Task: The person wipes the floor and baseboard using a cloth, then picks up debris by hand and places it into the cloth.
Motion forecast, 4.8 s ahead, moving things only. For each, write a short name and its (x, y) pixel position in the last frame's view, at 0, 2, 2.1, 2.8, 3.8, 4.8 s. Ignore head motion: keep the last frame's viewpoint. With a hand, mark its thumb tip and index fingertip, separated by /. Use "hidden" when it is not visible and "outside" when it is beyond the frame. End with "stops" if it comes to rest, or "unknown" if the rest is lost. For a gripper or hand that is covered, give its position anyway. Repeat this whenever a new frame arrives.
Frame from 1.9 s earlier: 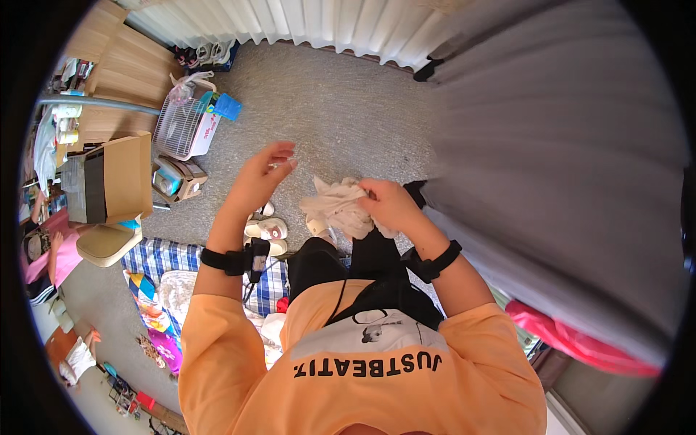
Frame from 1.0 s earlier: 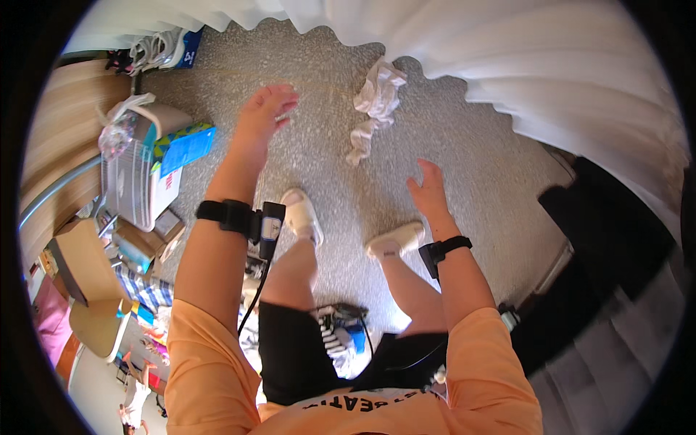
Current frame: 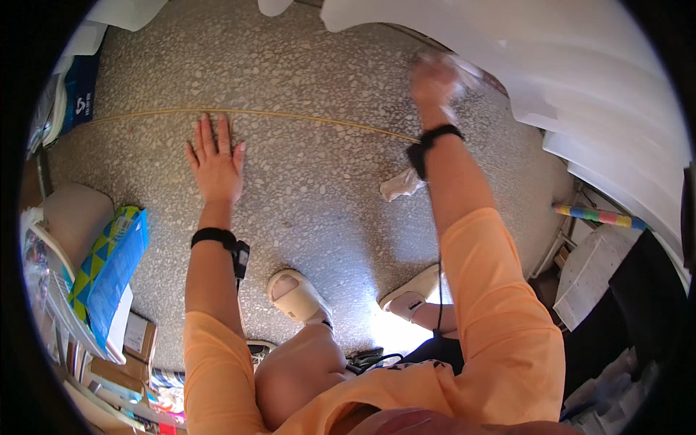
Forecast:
white cleaning cloth: (448, 78) (137, 63) (123, 89) (116, 109) (112, 157) (127, 146)
left hand: (242, 142)/(224, 115) (223, 171)/(199, 149) (222, 174)/(198, 153) (220, 170)/(190, 150) (222, 175)/(202, 156) (224, 172)/(195, 150)
right hand: (418, 70)/(425, 68) (141, 87)/(128, 74) (143, 110)/(126, 100) (155, 129)/(132, 122) (175, 135)/(153, 147) (179, 121)/(163, 133)

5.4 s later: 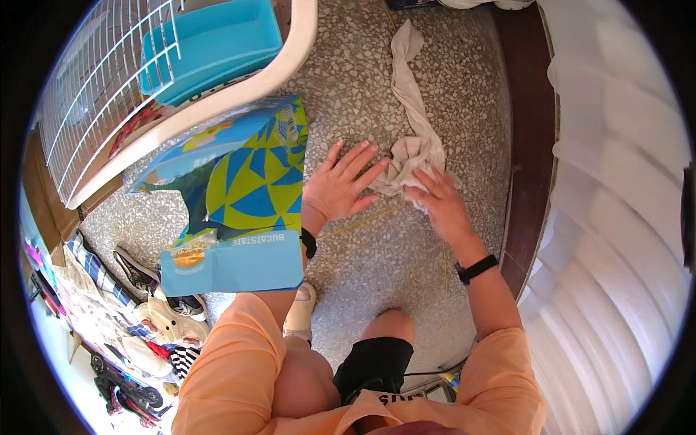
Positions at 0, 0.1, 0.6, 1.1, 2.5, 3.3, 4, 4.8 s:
white cleaning cloth: (415, 150) (412, 119) (379, 147) (411, 80) (300, 175) (406, 198) (438, 316) (438, 316)
blue and green plastic pouch: (239, 185) (239, 185) (241, 170) (201, 145) (252, 127) (309, 121) stops
left hand: (377, 196)/(385, 161) (378, 198)/(386, 161) (312, 213)/(308, 199) (218, 180)/(215, 171) (263, 154)/(258, 145) (325, 185)/(312, 183) (415, 305)/(469, 234) (380, 276)/(403, 191)
right hand: (429, 194)/(410, 181) (432, 157)/(413, 139) (391, 184)/(375, 165) (402, 109)/(407, 78) (282, 205)/(272, 191) (376, 229)/(374, 204) (453, 317)/(508, 264) (393, 257)/(435, 217)

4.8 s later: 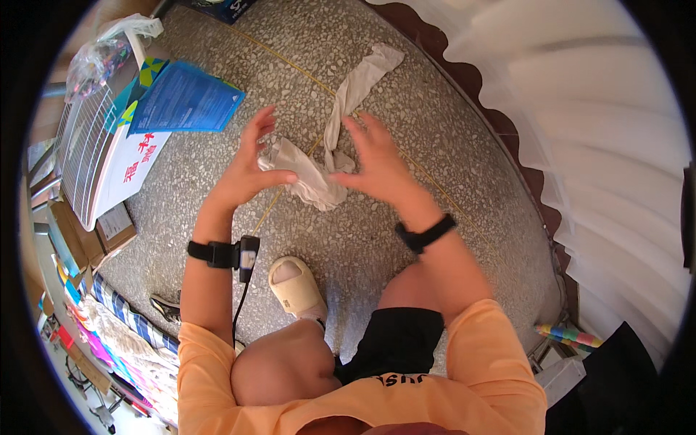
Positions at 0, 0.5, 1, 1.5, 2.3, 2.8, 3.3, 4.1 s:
white cleaning cloth: (321, 174) (361, 60) (446, 95) (408, 36) (466, 86) (370, 24) (306, 127) (382, 48)
left hand: (300, 188)/(279, 109) (294, 199)/(275, 138) (288, 200)/(274, 140) (292, 202)/(278, 141) (297, 204)/(283, 143) (297, 206)/(282, 145) (284, 171)/(258, 133) (282, 204)/(267, 144)
right hand: (334, 180)/(343, 119) (340, 75)/(328, 54) (441, 127)/(447, 111) (425, 58)/(418, 43) (471, 87)/(467, 73) (419, 42)/(404, 26) (315, 162)/(299, 142) (364, 75)/(372, 54)

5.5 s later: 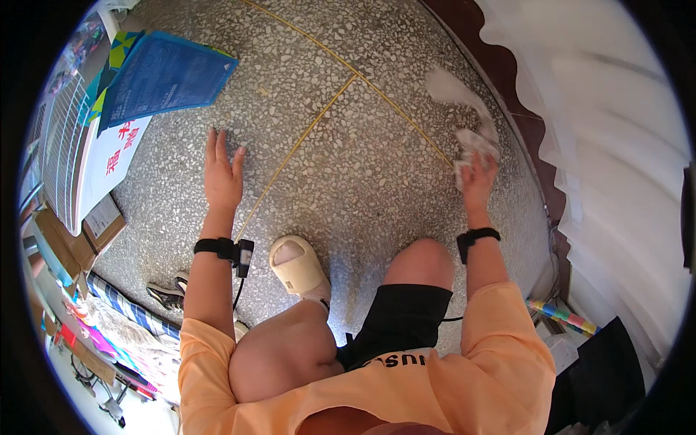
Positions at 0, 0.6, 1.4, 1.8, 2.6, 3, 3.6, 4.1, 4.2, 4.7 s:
white cleaning cloth: (472, 136) (261, 156) (257, 131) (229, 132) (308, 136) (291, 150) (465, 240) (488, 197) (489, 237) (507, 154)
left hand: (241, 149)/(221, 131) (232, 140)/(220, 128) (294, 200)/(275, 141) (239, 164)/(225, 129) (327, 191)/(322, 144) (284, 175)/(266, 144) (311, 205)/(326, 152) (309, 202)/(320, 146) stops
right hand: (457, 162)/(469, 146) (281, 192)/(271, 178) (274, 173)/(266, 151) (375, 152)/(379, 121) (368, 154)/(376, 123) (293, 185)/(284, 157) (456, 233)/(469, 227) (475, 196)/(481, 193) (498, 224)/(504, 228) (477, 128)/(495, 121)

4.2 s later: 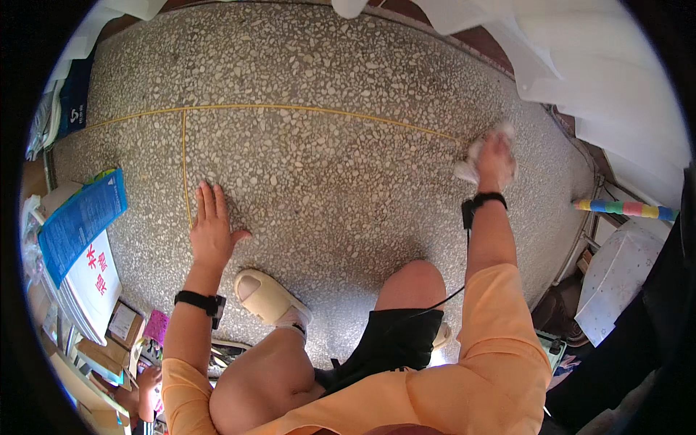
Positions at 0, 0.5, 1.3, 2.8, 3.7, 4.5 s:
white cleaning cloth: (486, 158) (432, 49) (471, 126) (182, 57) (397, 156) (400, 158)
left hand: (246, 231)/(216, 182) (248, 234)/(219, 184) (246, 235)/(215, 186) (257, 235)/(226, 185) (268, 220)/(218, 178) (234, 215)/(193, 178)
right hand: (488, 137)/(500, 138) (375, 46)/(393, 24) (490, 99)/(498, 90) (180, 88)/(165, 75) (368, 197)/(373, 161) (394, 191)/(388, 162)

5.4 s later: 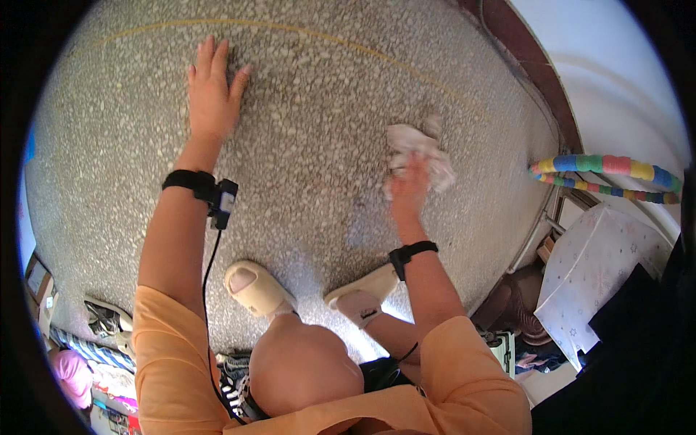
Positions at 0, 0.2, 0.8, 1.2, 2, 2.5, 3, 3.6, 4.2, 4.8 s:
white cleaning cloth: (419, 154) (432, 136) (425, 46) outside (392, 4) (525, 111) (516, 90) (498, 47) (427, 26) (433, 12)
small white round piece of debris: outside outside outside outside outside outside outside outside outside (386, 74)
left hand: (244, 66)/(225, 40) (257, 58)/(237, 35) (255, 60)/(235, 36) unknown
right hand: (395, 176)/(410, 151) (420, 138)/(439, 116) (426, 46)/(436, 22) outside outside (553, 94)/(543, 90) (514, 70)/(519, 68) (505, 66)/(511, 45) (436, 38)/(435, 16) (439, 5)/outside

